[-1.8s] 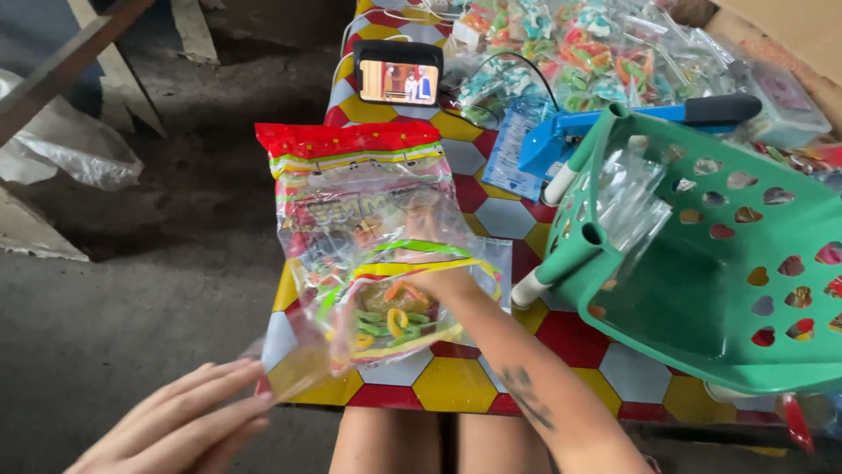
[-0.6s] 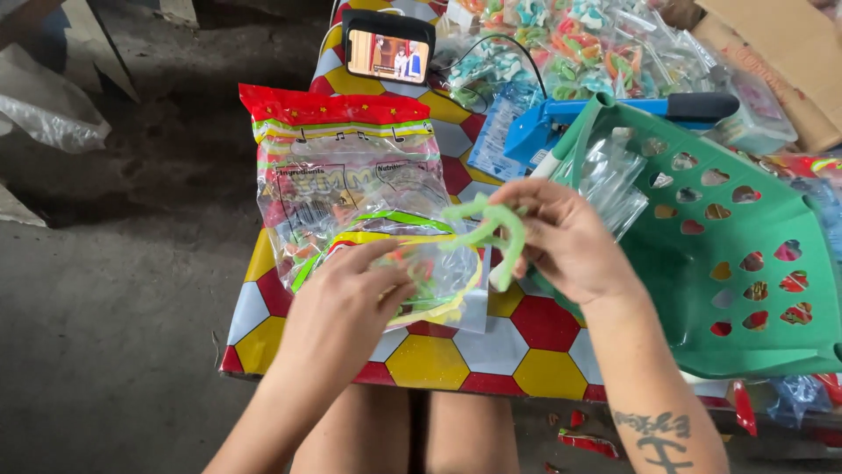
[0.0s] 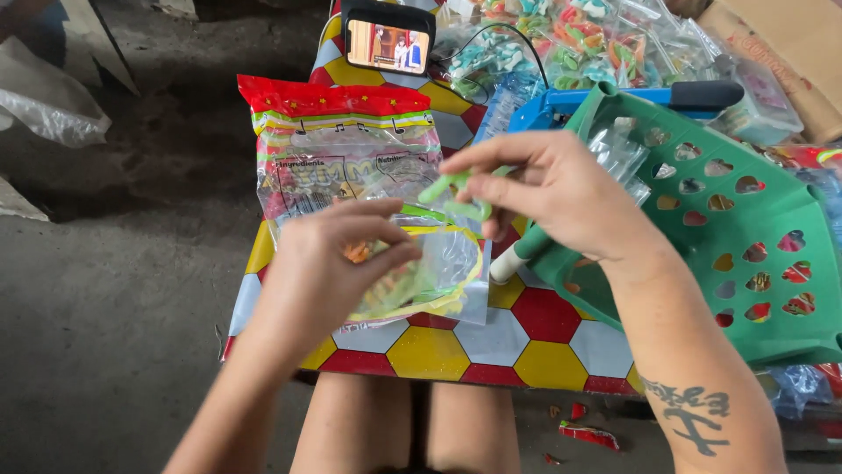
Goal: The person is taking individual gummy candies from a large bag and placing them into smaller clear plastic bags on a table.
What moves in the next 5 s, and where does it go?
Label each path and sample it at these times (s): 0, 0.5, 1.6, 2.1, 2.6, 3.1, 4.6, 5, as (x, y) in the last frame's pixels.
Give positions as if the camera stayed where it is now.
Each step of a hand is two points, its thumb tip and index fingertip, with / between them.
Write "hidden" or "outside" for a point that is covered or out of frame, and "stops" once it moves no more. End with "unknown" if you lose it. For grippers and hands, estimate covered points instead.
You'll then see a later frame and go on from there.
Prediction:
small clear plastic bag: (392, 274) (398, 277) (342, 254) (363, 261) (413, 258) (412, 269) (356, 265) (427, 274)
green gummy worms: (458, 192) (440, 204) hidden hidden hidden hidden hidden hidden
red and orange gummy worms: hidden hidden (404, 250) (434, 242) (451, 199) (444, 213) hidden hidden
left hand: (419, 253)/(412, 243) (420, 270)/(420, 257) (343, 269)/(335, 257) (361, 263)/(355, 252) (432, 279)/(427, 273) (431, 276)/(431, 270) (358, 260)/(351, 250) (437, 280)/(433, 275)
right hand: (466, 190)/(440, 171) (455, 195)/(438, 185) (415, 261)/(421, 264) (445, 247)/(438, 228) (459, 210)/(451, 180) (458, 203)/(447, 188) (443, 259)/(438, 237) (444, 270)/(430, 232)

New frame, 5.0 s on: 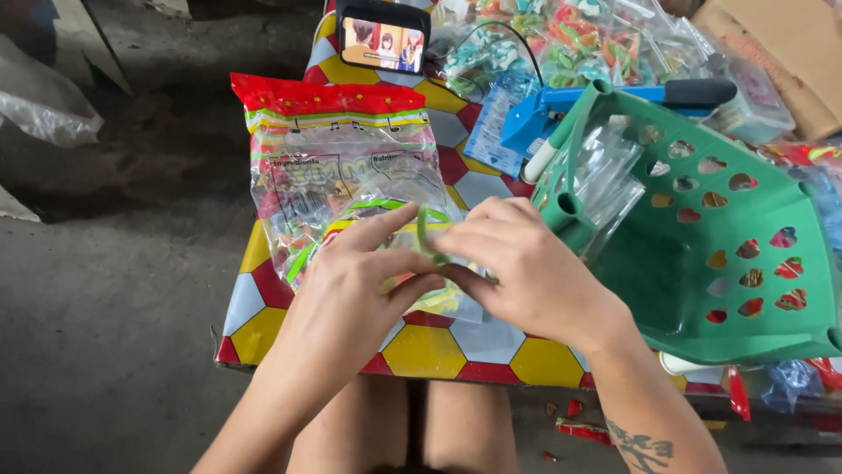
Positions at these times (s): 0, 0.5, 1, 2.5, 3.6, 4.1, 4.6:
small clear plastic bag: (428, 274) (478, 278) (719, 176) (619, 193) (619, 185) stops
small clear plastic bag: hidden hidden hidden hidden (483, 391) (413, 405) (386, 428)
left hand: (438, 280)/(433, 274) (509, 286)/(505, 283) (478, 323)/(488, 309) (458, 315)/(460, 297) (464, 384)/(472, 367) (407, 456)/(405, 454) (348, 459)/(335, 466)
right hand: (444, 269)/(430, 231) (464, 345)/(475, 253) (684, 199)/(703, 177) (608, 215)/(614, 199) (489, 378)/(478, 363) (442, 437)/(452, 423) (373, 411)/(385, 409)

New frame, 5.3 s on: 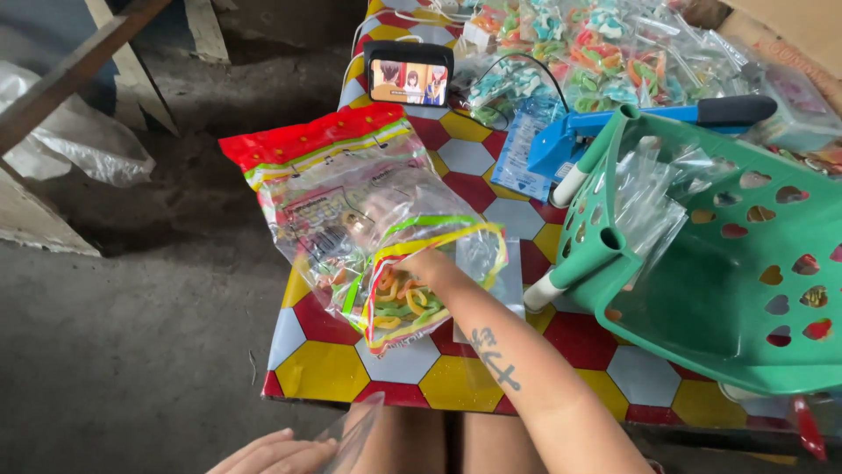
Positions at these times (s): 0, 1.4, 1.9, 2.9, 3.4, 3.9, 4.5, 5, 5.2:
large red-topped candy bag: (371, 224) (389, 235) stops
small clear plastic bag: (350, 432) (373, 437) (423, 330) (429, 304) (426, 300) (432, 301) (474, 296) (416, 298) (413, 303)
yellow and green gummy worms: hidden (433, 326) (507, 284) hidden hidden hidden hidden hidden hidden
green gummy worms: hidden hidden hidden hidden (462, 279) (468, 285) (518, 256) hidden hidden
left hand: outside/(342, 444) outside (427, 376)/(433, 359) (418, 303)/(420, 290) (411, 313)/(414, 300) (424, 314)/(424, 304) (487, 322)/(480, 318) (396, 304)/(395, 296) (392, 310)/(391, 299)
right hand: (382, 262)/(391, 268) (430, 330)/(421, 315) (501, 281)/(503, 268) (450, 320)/(439, 289) (472, 286)/(471, 269) (479, 288)/(475, 278) (538, 265)/(547, 259) (483, 308)/(466, 301) (425, 290)/(441, 289)

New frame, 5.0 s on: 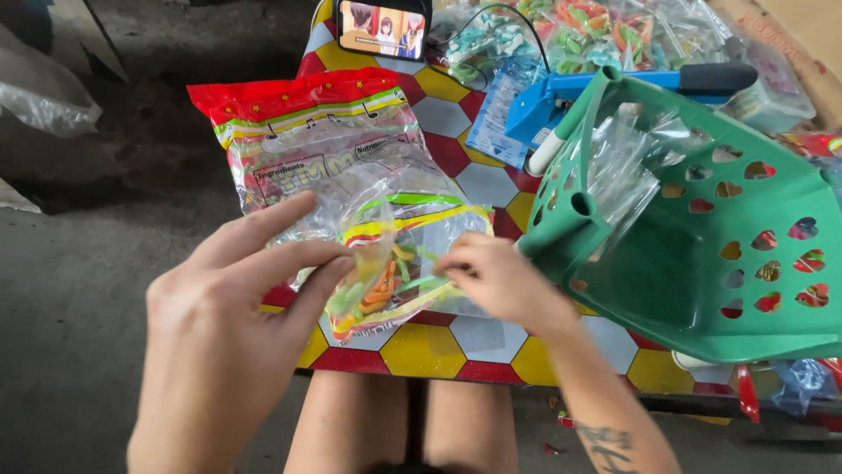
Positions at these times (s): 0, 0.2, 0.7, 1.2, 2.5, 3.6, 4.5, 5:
small clear plastic bag: (366, 257) (362, 262) (358, 265) (429, 264) (376, 269) (433, 262) (433, 278) (420, 266)
orange gummy worms: hidden hidden hidden hidden hidden (483, 157) (423, 235) (444, 185)
left hand: (343, 263)/(342, 253) (338, 268)/(337, 256) (337, 269)/(336, 256) (427, 276)/(425, 273) (353, 250)/(348, 239) (435, 274)/(438, 269) (443, 291)/(446, 292) (425, 296)/(425, 291)
right hand: (448, 274)/(431, 267) (390, 255)/(407, 256) (406, 248)/(413, 240) (472, 221)/(458, 205) (394, 242)/(409, 256) (513, 162)/(491, 156) (434, 265)/(430, 254) (481, 209)/(475, 211)

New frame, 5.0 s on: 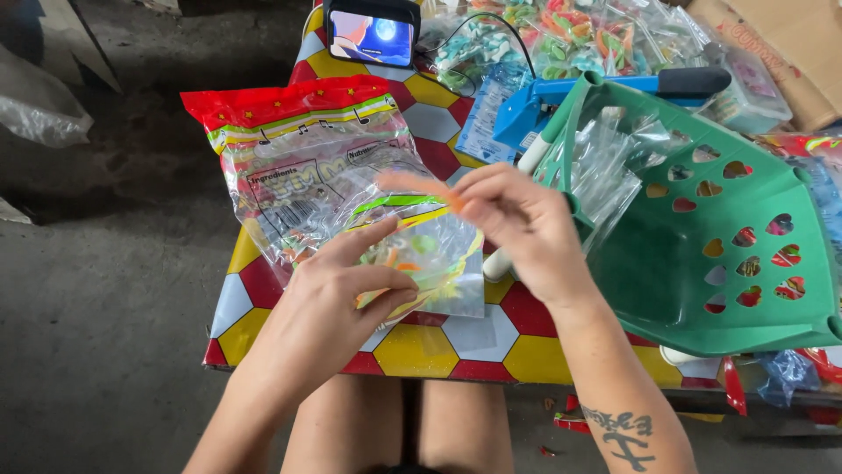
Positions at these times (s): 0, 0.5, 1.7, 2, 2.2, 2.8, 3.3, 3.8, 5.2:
large red-topped candy bag: (331, 191) (331, 191) (331, 191) (331, 191) (343, 193) (412, 217) (440, 207) stops
small clear plastic bag: (401, 263) (390, 266) (522, 323) (739, 201) (647, 177) (663, 179) (666, 161) stops
orange gummy worms: (428, 188) (427, 224) hidden hidden hidden hidden hidden hidden hidden
left hand: (411, 296)/(412, 291) (401, 296)/(405, 288) (518, 315)/(506, 208) (387, 305)/(397, 300) (350, 319)/(385, 297) (303, 321)/(327, 275) (450, 365)/(480, 340) (441, 316)/(448, 312) (391, 447)/(386, 418)
right hand: (463, 210)/(457, 213) (431, 251)/(424, 210) (483, 339)/(483, 316) (683, 207)/(712, 184) (607, 200)/(623, 180) (598, 220)/(604, 210) (636, 219)/(692, 183) (590, 329)/(583, 325) (441, 431)/(429, 394)

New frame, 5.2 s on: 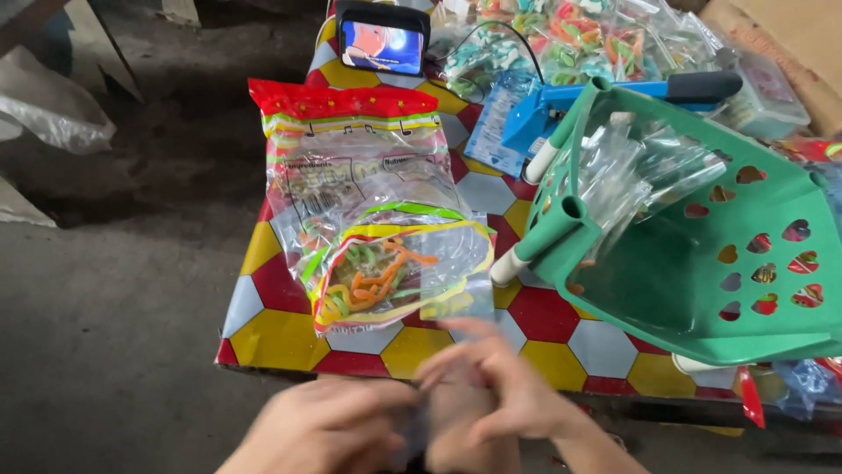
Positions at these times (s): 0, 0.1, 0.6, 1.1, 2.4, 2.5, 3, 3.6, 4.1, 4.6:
large red-topped candy bag: (366, 201) (366, 201) (346, 190) (330, 190) stops
small clear plastic bag: (428, 411) (352, 407) (210, 446) (283, 399) (393, 268) (393, 265) (394, 257) (362, 271) (411, 273) (397, 310)
green and orange gummy worms: hidden hidden hidden (366, 257) (423, 222) (426, 214) (445, 172) (385, 235) hidden hidden
left hand: (400, 446)/(396, 417) (266, 424)/(286, 393) (30, 455)/(69, 425) (196, 472)/(221, 425) (411, 246)/(417, 237) (414, 245)/(418, 234) (406, 235)/(406, 227) (357, 261)/(360, 252) (404, 245)/(406, 237) (319, 232)/(333, 218)
right hand: (450, 431)/(438, 395) (406, 434)/(401, 414) (309, 265)/(311, 233) (375, 266)/(361, 258) (444, 213)/(404, 201) (426, 206)/(403, 192) (448, 137)/(442, 116) (411, 256)/(417, 208) (411, 323)/(405, 246) (427, 333)/(428, 316)

